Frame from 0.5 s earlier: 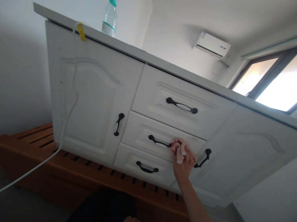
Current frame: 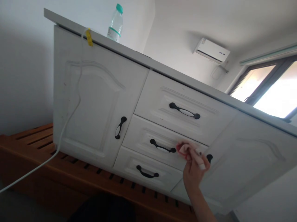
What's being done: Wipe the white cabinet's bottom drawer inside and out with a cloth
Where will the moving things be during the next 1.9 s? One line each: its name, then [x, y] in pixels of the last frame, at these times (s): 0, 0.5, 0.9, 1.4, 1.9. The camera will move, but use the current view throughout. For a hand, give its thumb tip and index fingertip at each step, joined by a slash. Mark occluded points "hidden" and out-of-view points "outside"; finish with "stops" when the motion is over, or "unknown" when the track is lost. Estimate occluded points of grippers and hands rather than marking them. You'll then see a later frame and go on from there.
pink and white cloth: [191, 153] [138, 123] [130, 148] [143, 149] [153, 156]
right hand: [189, 159]/[189, 150] [136, 131]/[135, 124] [134, 155]/[130, 152] [143, 155]/[141, 152] [159, 157]/[154, 154]

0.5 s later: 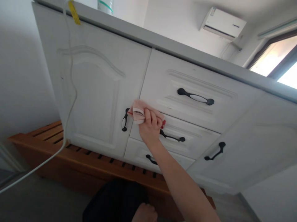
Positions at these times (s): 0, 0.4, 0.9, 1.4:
pink and white cloth: [143, 113] [138, 138] [151, 138] [161, 145]
left hand: outside/[155, 219] outside [155, 221]/[155, 220] [155, 220]/[155, 220]
right hand: [142, 121]/[140, 114] [143, 144]/[138, 142] [152, 145]/[149, 142] [168, 146]/[162, 143]

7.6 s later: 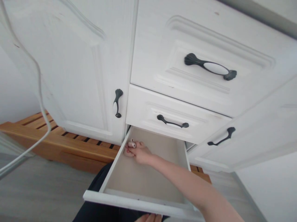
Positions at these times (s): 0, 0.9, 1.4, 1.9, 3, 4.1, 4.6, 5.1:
pink and white cloth: [131, 147] [144, 139] [145, 171] hidden [123, 175] [150, 216] hidden hidden
white drawer with black handle: hidden hidden [147, 207] [149, 207] [143, 207] [147, 207] [150, 203] [157, 152]
right hand: [133, 157]/[127, 153] [149, 145]/[142, 138] [155, 171]/[149, 171] unknown

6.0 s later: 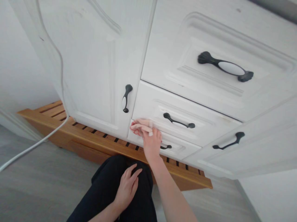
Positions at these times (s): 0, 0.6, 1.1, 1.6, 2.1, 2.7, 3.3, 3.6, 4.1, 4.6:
pink and white cloth: [142, 128] [149, 137] [185, 152] [160, 143] [136, 134] [144, 149] [181, 169] [181, 207] [175, 213] [172, 216]
left hand: [134, 178]/[140, 170] [133, 175]/[139, 168] [134, 176]/[140, 169] [133, 176]/[139, 169] [132, 176]/[139, 169] [133, 176]/[139, 169] [133, 176]/[139, 169] [144, 184]/[149, 177] [165, 211]/[171, 201] [163, 213]/[171, 203]
right hand: [142, 134]/[142, 128] [151, 139]/[150, 136] [183, 156]/[180, 151] unknown

